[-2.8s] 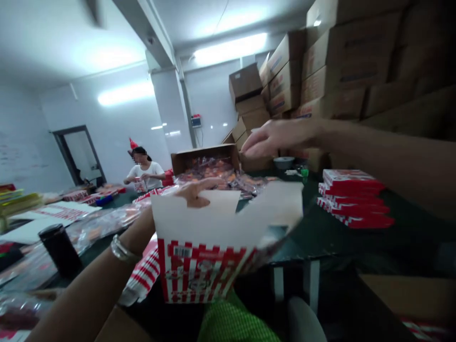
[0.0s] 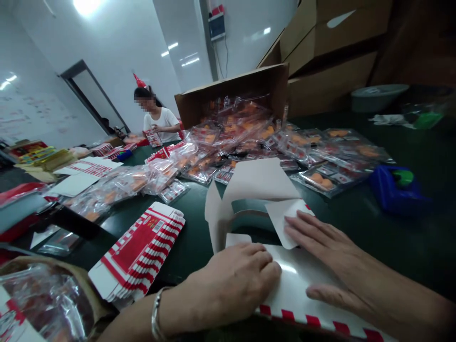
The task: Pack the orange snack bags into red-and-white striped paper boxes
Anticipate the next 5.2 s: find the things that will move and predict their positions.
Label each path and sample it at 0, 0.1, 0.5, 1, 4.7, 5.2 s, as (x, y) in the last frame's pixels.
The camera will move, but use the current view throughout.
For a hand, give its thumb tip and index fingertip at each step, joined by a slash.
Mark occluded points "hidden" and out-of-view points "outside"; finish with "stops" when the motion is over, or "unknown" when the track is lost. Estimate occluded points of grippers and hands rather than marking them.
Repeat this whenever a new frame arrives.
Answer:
red-and-white striped display carton with white lid: (285, 266) (285, 263) (276, 254) (288, 235) (268, 188) (268, 188)
left hand: (267, 288)/(277, 287) (256, 274)/(275, 271) (287, 307)/(283, 226) (296, 282)/(301, 237) unknown
right hand: (298, 283)/(279, 227) (298, 279)/(279, 230) (292, 268)/(279, 230) (299, 175)/(284, 156) unknown

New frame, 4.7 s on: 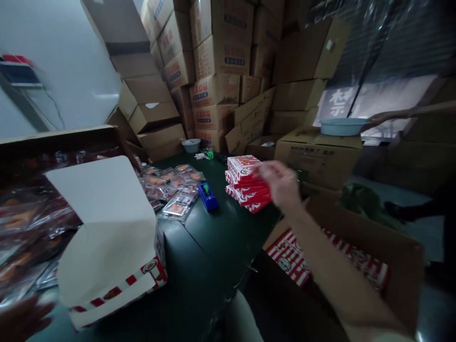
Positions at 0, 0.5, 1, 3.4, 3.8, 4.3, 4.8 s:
stack of red-and-white snack boxes: (245, 172) (236, 183) (225, 196) (242, 214) (227, 229) (229, 231) (230, 235)

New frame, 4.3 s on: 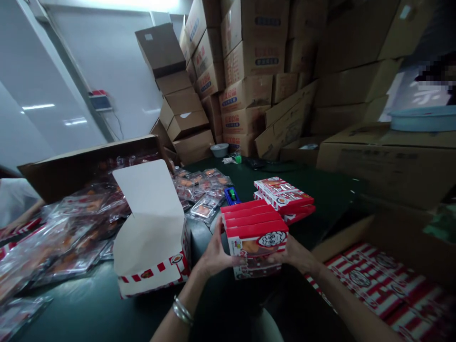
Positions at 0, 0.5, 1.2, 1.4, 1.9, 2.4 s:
stack of red-and-white snack boxes: (255, 239) (248, 247) (240, 253) (241, 266) (249, 266) (233, 215)
left hand: (247, 261)/(227, 211) (233, 233)/(223, 215) (225, 238)/(217, 222) (225, 262)/(214, 227) (225, 267)/(212, 234) (161, 283)/(156, 238)
right hand: (267, 258)/(255, 224) (259, 239)/(252, 221) (256, 249)/(246, 236) (259, 264)/(246, 238) (265, 269)/(253, 234) (230, 198)/(223, 184)

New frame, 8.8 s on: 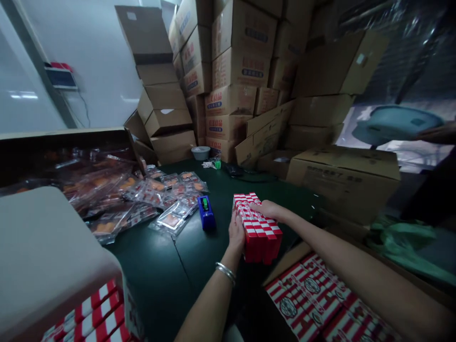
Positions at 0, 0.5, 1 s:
stack of red-and-white snack boxes: hidden (265, 221) (259, 242)

